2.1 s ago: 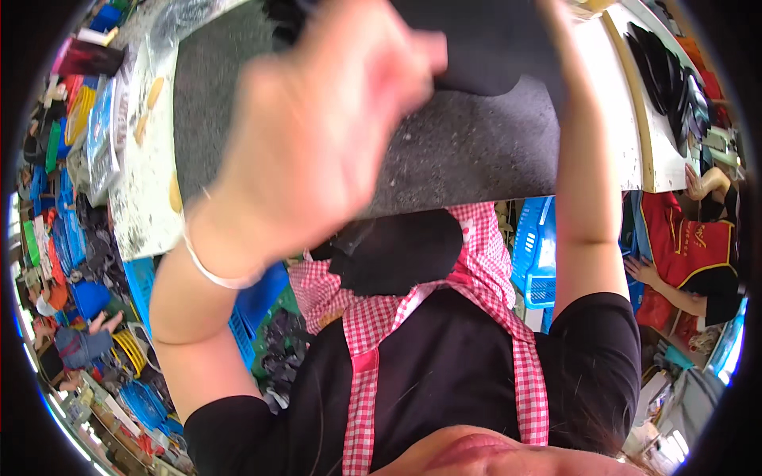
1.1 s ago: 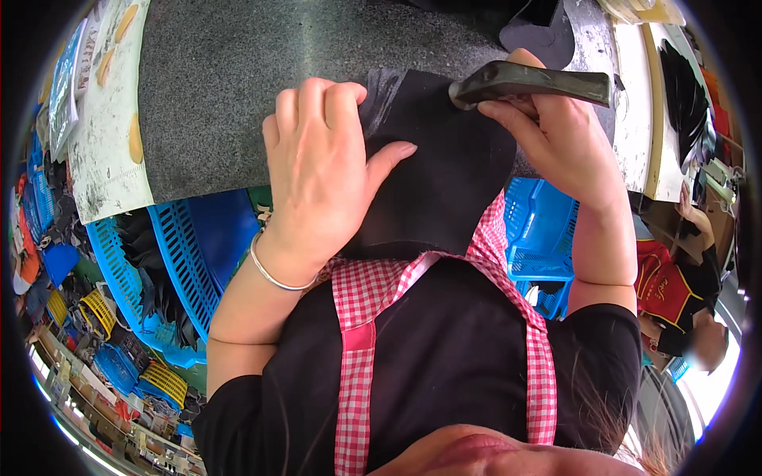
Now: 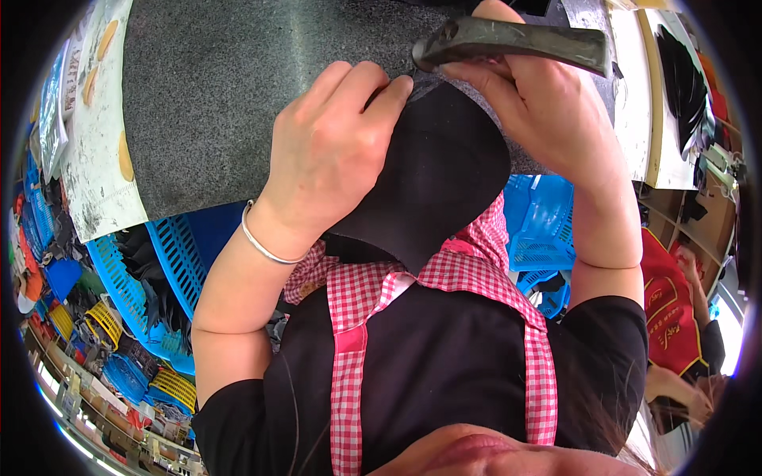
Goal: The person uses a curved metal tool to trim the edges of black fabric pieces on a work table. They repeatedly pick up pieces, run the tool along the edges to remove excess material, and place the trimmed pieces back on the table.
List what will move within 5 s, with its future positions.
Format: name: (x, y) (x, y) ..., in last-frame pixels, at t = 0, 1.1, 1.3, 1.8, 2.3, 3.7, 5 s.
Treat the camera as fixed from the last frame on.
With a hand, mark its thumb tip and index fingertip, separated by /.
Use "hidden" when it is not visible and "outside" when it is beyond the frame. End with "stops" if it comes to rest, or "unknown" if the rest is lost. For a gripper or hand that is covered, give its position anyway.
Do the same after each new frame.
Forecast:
metal hammer tool: (512, 42) (417, 78) (403, 61) (522, 98) (614, 29) (507, 83) (421, 145)
black fabric piece: (423, 176) (395, 194) (408, 191) (404, 221) (418, 220) hidden hidden
black fabric piece: hidden hidden hidden hidden hidden (429, 200) (394, 220)
left hand: (383, 105)/(404, 85) (315, 177)/(324, 153) (354, 219)/(385, 187) (357, 234)/(382, 217) unknown
right hand: (455, 67)/(462, 43) (374, 121)/(372, 89) (361, 114)/(365, 96) (475, 124)/(491, 100) (559, 19)/(571, 17) (459, 102)/(467, 81) (377, 150)/(391, 133)

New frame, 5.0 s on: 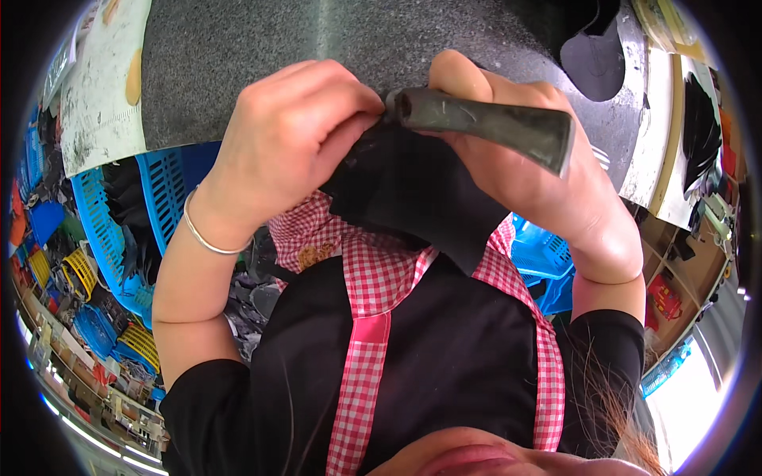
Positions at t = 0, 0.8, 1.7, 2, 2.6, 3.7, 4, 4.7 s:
metal hammer tool: (482, 119) (446, 93) (623, 66) (671, 76) (706, 103) (582, 71) (595, 56) (562, 54)
black fabric piece: (435, 190) (457, 215) (441, 193) (441, 193) hidden hidden hidden hidden
black fabric piece: hidden hidden (636, 4) (515, 112) (490, 112) (481, 152) (482, 151) (471, 152)
left hand: (360, 116)/(368, 102) (399, 212)/(443, 191) unknown
right hand: (434, 114)/(457, 99) (417, 122)/(437, 105) (594, 67)/(600, 73) (621, 65)/(631, 57) (662, 57)/(667, 79) (539, 76)/(548, 62) (545, 67)/(553, 52) (505, 86)/(522, 69)

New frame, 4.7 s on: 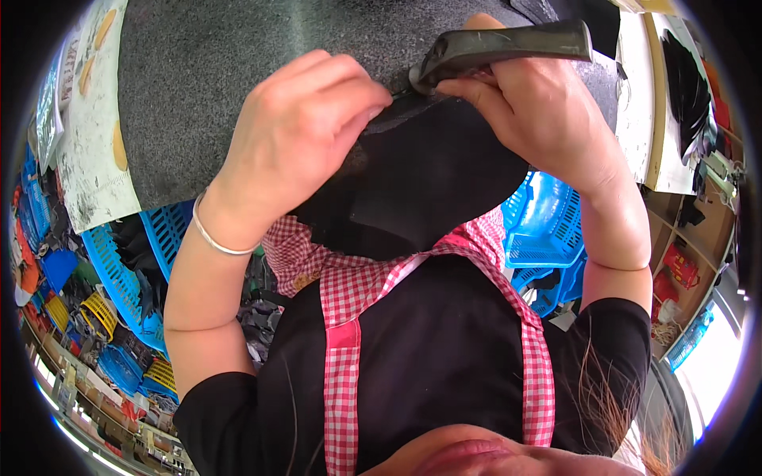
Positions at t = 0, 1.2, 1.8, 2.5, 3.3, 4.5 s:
metal hammer tool: (500, 45) (414, 78) (465, 202) (521, 90) (522, 74) (488, 66)
black fabric piece: (426, 169) (428, 204) (373, 218) (373, 218) hidden hidden
black fabric piece: (577, 14) (577, 14) (573, 0) (438, 118) (433, 174) (416, 181)
left hand: (370, 111)/(381, 100) (358, 216)/(391, 202) (551, 34)/(573, 30) (362, 46)/(388, 18) (399, 105)/(420, 62) (364, 104)/(372, 93)
right hand: (447, 95)/(461, 73) (382, 136)/(389, 104) (443, 231)/(448, 208) (480, 126)/(485, 106) (473, 93)/(485, 73) (435, 96)/(455, 71)

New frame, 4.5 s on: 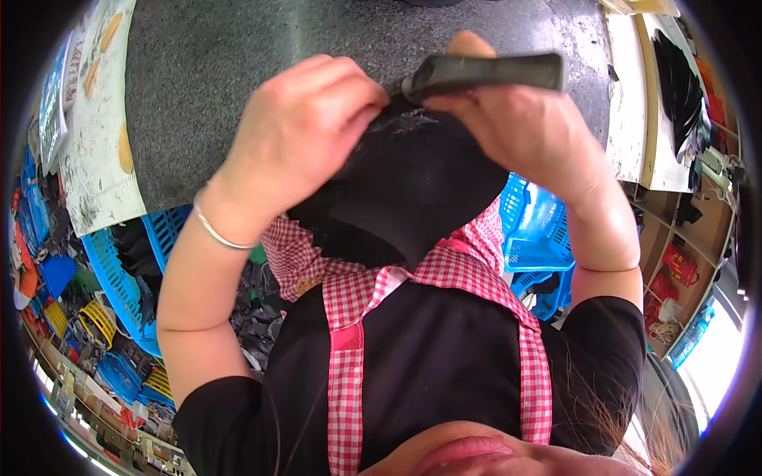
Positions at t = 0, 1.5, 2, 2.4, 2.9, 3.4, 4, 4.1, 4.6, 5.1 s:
metal hammer tool: (482, 73) (520, 111) outside outside (537, 94) (543, 120) (546, 99) (547, 91) (501, 90) (450, 89)
black fabric piece: (417, 181) (393, 221) (419, 219) (419, 219) hidden hidden hidden hidden hidden hidden
black fabric piece: hidden hidden outside (555, 17) (443, 196) (439, 192) (436, 187) (435, 186) (429, 185) (421, 191)
left hand: (366, 110)/(374, 100) (345, 246)/(367, 220) unknown
right hand: (433, 102)/(451, 78) (468, 143)/(483, 119) outside outside (483, 104)/(502, 92) (498, 126)/(511, 112) (494, 111)/(517, 98) (494, 106)/(516, 93) (449, 111)/(465, 96) (413, 115)/(423, 92)

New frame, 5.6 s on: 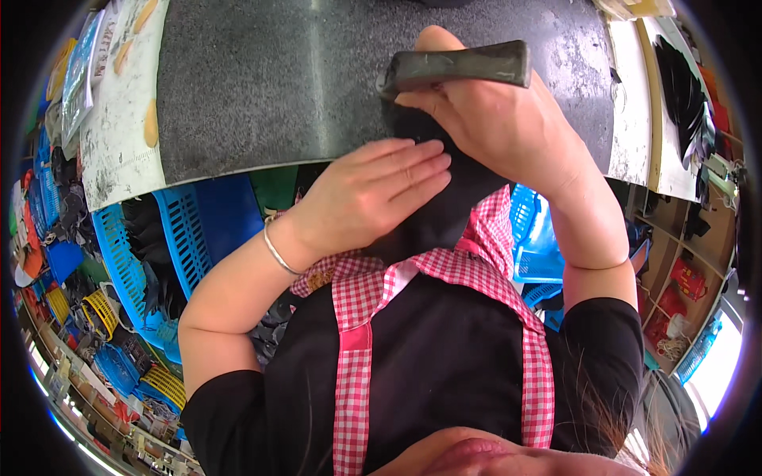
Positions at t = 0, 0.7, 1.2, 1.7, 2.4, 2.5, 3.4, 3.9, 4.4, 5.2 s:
metal hammer tool: (455, 65) outside outside (533, 85) (544, 96) (538, 94) (512, 91) (479, 71) (438, 66) (474, 169)
black fabric piece: (441, 190) (414, 196) (414, 196) hidden hidden hidden hidden hidden hidden hidden
black fabric piece: hidden hidden hidden (461, 127) (455, 170) (454, 171) (446, 176) (437, 174) (442, 184) (398, 206)
left hand: (406, 200)/(442, 180) outside unknown
right hand: (412, 101)/(411, 76) outside outside (492, 104)/(503, 86) (505, 110)/(512, 93) (497, 106)/(505, 90) (475, 99)/(492, 82) (429, 111)/(450, 93) (401, 107)/(412, 83) (446, 194)/(453, 167)

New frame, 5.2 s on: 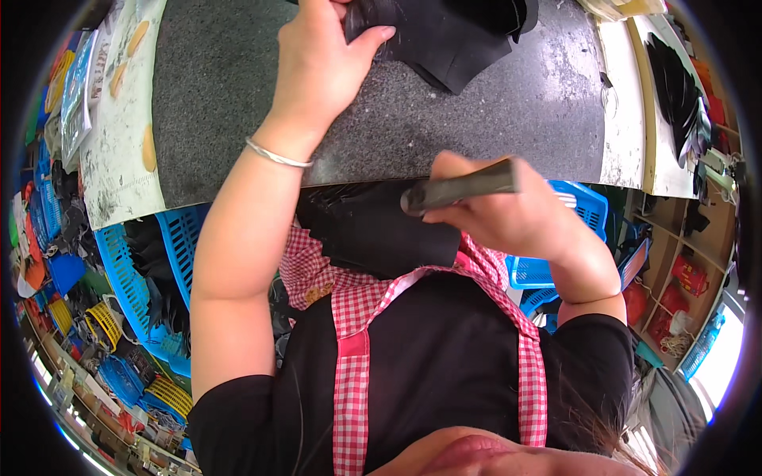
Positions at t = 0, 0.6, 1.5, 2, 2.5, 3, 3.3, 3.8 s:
metal hammer tool: (461, 188) outside (522, 26) (548, 117) (553, 104) (551, 87) (528, 103) (472, 113)
black fabric piece: (441, 38) (358, 58) (320, 71) stops
black fabric piece: hidden hidden (486, 176) (467, 192) (472, 182) (461, 177) (447, 185) (432, 192)
left hand: (369, 18)/(330, 5) (353, 117)/(357, 40) (445, 226)/(441, 164) (461, 154)/(465, 100) (457, 123)/(475, 103) (440, 120)/(456, 112) (417, 122)/(430, 114) (383, 136)/(388, 127)
right hand: (434, 214)/(439, 187) (446, 9)/outside (490, 53)/(498, 50) (507, 135)/(510, 122) (515, 119)/(521, 107) (508, 106)/(515, 89) (484, 119)/(497, 105) (434, 128)/(448, 106)

